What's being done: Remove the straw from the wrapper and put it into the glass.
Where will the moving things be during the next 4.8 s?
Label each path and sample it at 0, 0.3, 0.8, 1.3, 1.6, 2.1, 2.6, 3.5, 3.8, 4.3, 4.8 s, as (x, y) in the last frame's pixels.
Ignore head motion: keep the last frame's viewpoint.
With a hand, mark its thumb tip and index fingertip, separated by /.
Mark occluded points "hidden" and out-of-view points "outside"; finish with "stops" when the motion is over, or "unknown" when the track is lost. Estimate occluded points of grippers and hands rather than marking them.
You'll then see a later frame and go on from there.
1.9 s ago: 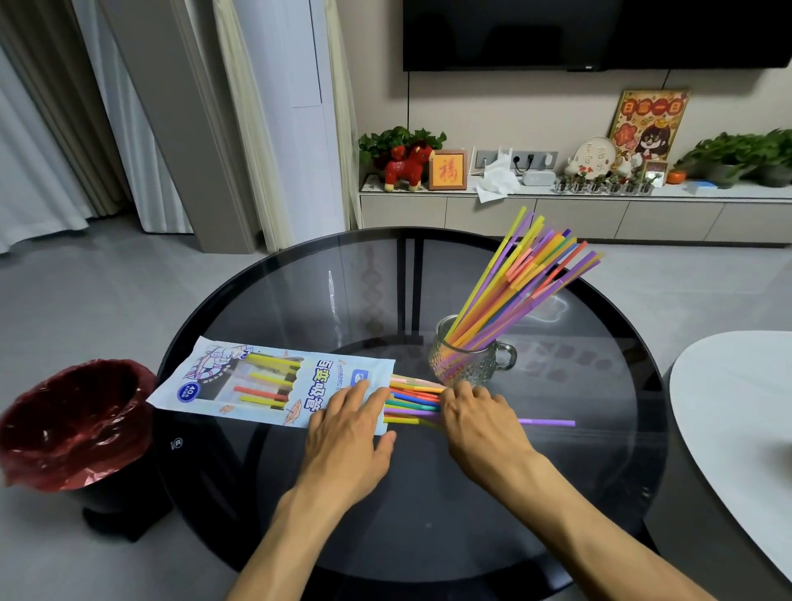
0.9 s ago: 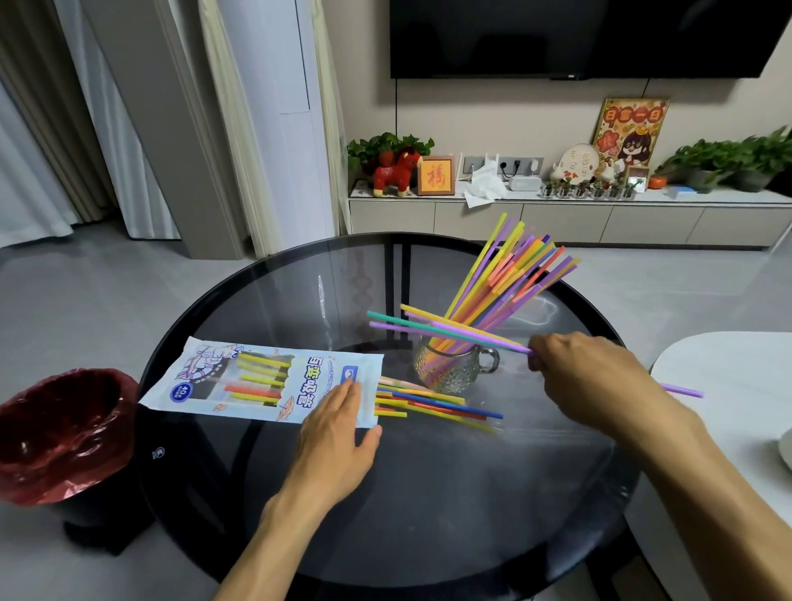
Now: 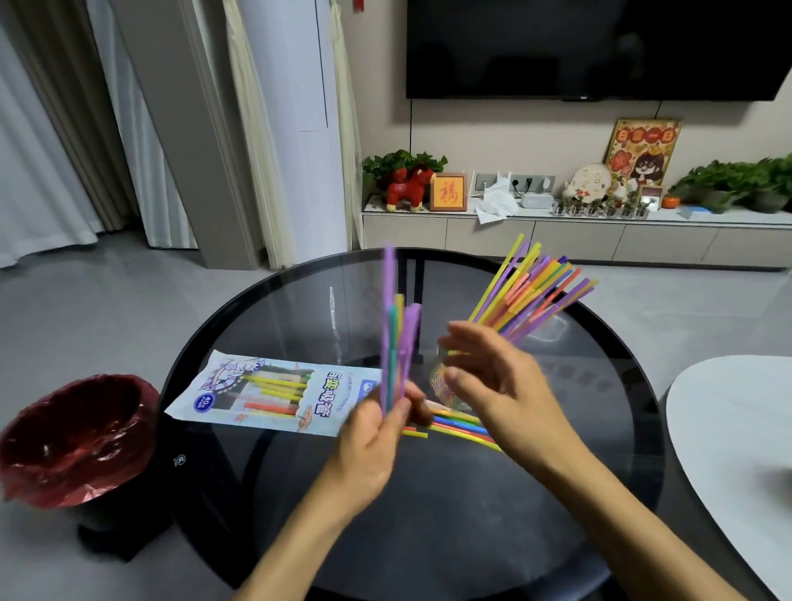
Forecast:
bunch of purple, teal and yellow straws: (396, 359) (435, 378) (527, 320) (515, 331) (520, 326) (520, 326) (520, 326) hidden hidden hidden hidden
bunch of blue, red and yellow straws: (415, 416) (415, 416) (415, 416) (415, 416) (415, 416) (419, 422) (442, 413) (551, 338) (481, 384) (361, 311) (433, 367)
left hand: (412, 395)/(429, 406) (434, 451)/(453, 464) (412, 411)/(413, 390) (391, 436)/(382, 393) (391, 437)/(384, 392) (393, 445)/(393, 400) (394, 443)/(391, 396) (395, 441)/(384, 396) (414, 416)/(416, 383) (377, 353)/(398, 355) (420, 437)/(430, 449)
right hand: (449, 376)/(440, 338) (436, 394)/(412, 381) (519, 316)/(509, 313) (500, 324)/(494, 332) (485, 368)/(512, 402) (458, 466)/(453, 443) (472, 407)/(462, 403) (576, 351)/(575, 370) (493, 386)/(485, 387) (484, 329)/(492, 287) (430, 386)/(412, 374)

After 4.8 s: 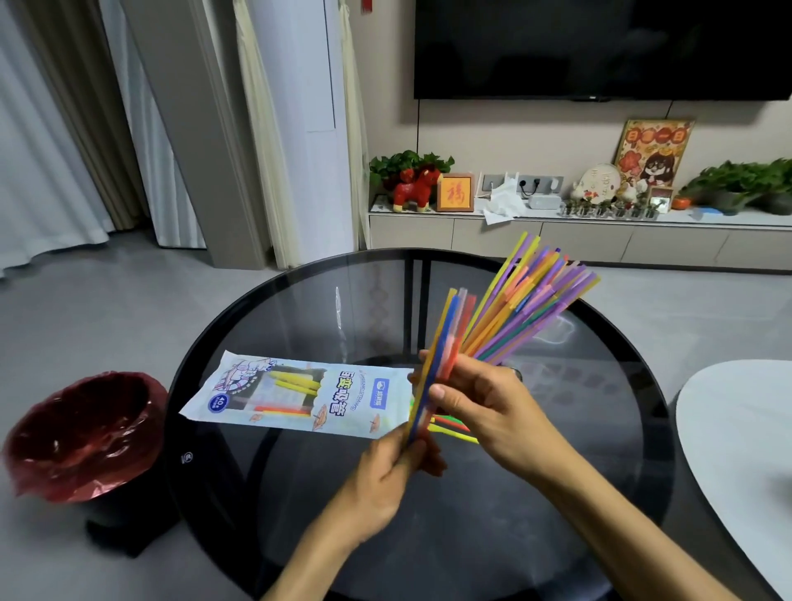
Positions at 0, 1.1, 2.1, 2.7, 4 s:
bunch of blue, red and yellow straws: (437, 369) (530, 333) (534, 328) (534, 328) hidden
bunch of red and green straws: (428, 420) (428, 420) (440, 410) (508, 370) (592, 301)
left hand: (424, 439)/(434, 452) (388, 442)/(379, 404) (387, 443)/(379, 402) (398, 421)/(398, 380) (416, 427)/(424, 402)
right hand: (434, 388)/(416, 376) (511, 327)/(509, 348) (497, 413)/(502, 415) (510, 389)/(515, 420) (570, 296)/(564, 292)

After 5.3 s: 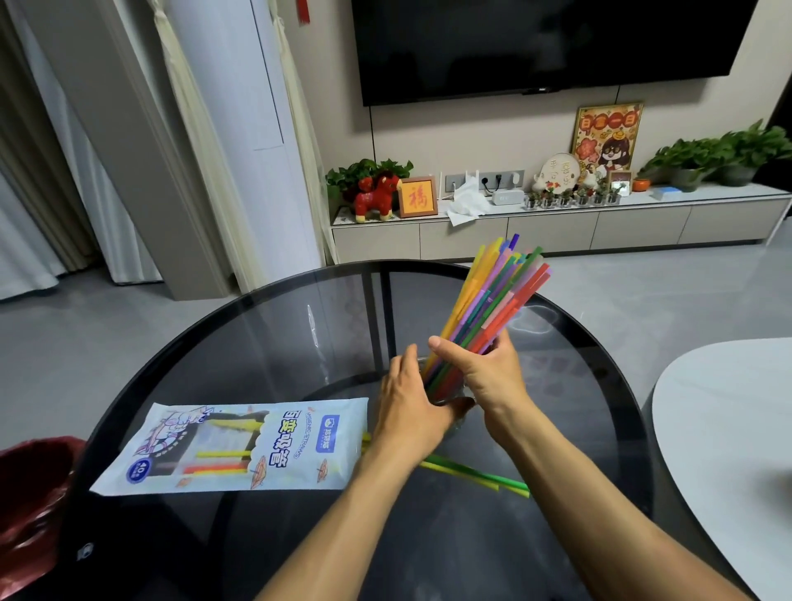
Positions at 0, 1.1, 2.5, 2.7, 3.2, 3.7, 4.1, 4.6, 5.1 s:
light blue plastic straw wrapper: (241, 446) (241, 446) (241, 446) (241, 446) (241, 446) (241, 446) (241, 446) (235, 476) (229, 480)
bunch of red and green straws: (493, 322) (470, 347) (470, 347) (470, 347) hidden hidden hidden hidden hidden
bunch of green and yellow straws: (415, 459) (423, 483) (449, 426) (428, 406) (404, 390) (444, 379) (514, 330) (495, 352) (495, 352)
left hand: (474, 397)/(412, 340) (349, 529)/(334, 457) (352, 491)/(367, 461) (330, 468)/(342, 474) (358, 498)/(375, 507) (351, 493)/(359, 482) (343, 506)/(331, 453) (345, 531)/(345, 426) (344, 535)/(340, 425)
right hand: (429, 344)/(461, 327) (381, 473)/(389, 465) (416, 463)/(399, 462) (403, 431)/(383, 416) (353, 441)/(342, 401) (449, 362)/(438, 363) (496, 326)/(487, 328) (470, 419)/(483, 430) (407, 469)/(410, 463)

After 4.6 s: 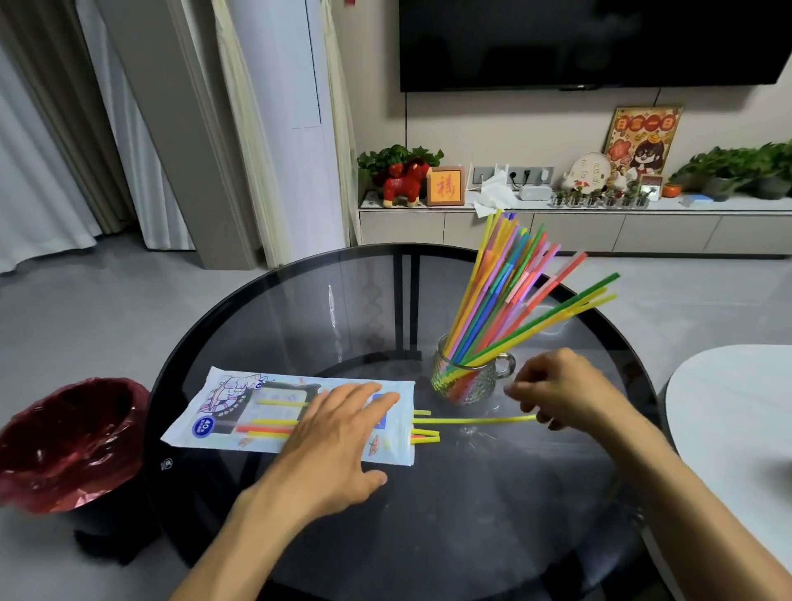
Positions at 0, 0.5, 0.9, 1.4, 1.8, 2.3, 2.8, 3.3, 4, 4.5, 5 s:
light blue plastic straw wrapper: (293, 415) (284, 421) (272, 424) (275, 419) (271, 420) (254, 407) (251, 407) (256, 289) (262, 371) (293, 352) (293, 352)
bunch of mostly yellow straws: (344, 429) (344, 429) (320, 430) (337, 424) (339, 427) (443, 415) (433, 369) (416, 350) (473, 348) (444, 344) (369, 411)
left hand: (393, 465)/(396, 379) (388, 471)/(384, 382) (387, 477)/(385, 391) (390, 473)/(387, 393) (388, 471)/(384, 392) (368, 446)/(358, 380) (319, 444)/(336, 365) (338, 361)/(372, 327) (321, 405)/(322, 342) (349, 397)/(347, 371) (355, 411)/(371, 401)
right hand: (504, 385)/(515, 395) (445, 422)/(447, 418) (396, 444)/(402, 421) (402, 440)/(401, 429) (405, 442)/(415, 438) (492, 425)/(506, 444) (466, 407)/(475, 435) (419, 386)/(407, 412) (491, 381)/(494, 411) (470, 393)/(478, 416) (441, 374)/(444, 337)

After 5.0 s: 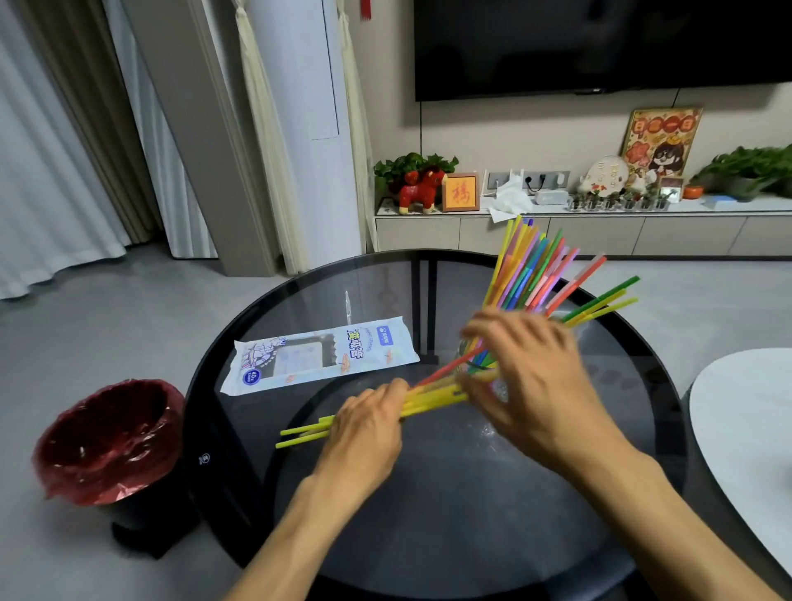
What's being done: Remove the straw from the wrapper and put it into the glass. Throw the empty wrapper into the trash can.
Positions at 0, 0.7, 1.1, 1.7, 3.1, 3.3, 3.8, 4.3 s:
light blue plastic straw wrapper: (321, 354) (321, 354) (321, 354) (321, 354) (321, 354) (321, 354) (317, 369) (247, 436)
bunch of mostly yellow straws: (396, 409) (441, 356) (460, 381) (554, 300) (542, 309) (528, 321) stops
left hand: (382, 410)/(396, 401) (456, 414)/(471, 417) (466, 453)/(483, 445) (441, 391)/(456, 355) (521, 384)/(488, 336) (515, 392)/(474, 328) (363, 395)/(353, 379) (278, 470)/(287, 451)
right hand: (466, 373)/(468, 339) (460, 367)/(444, 328) (455, 375)/(446, 374) (551, 282)/(543, 280) (483, 354)/(510, 327) (487, 375)/(510, 348) (437, 465)/(456, 454) (344, 472)/(348, 464)

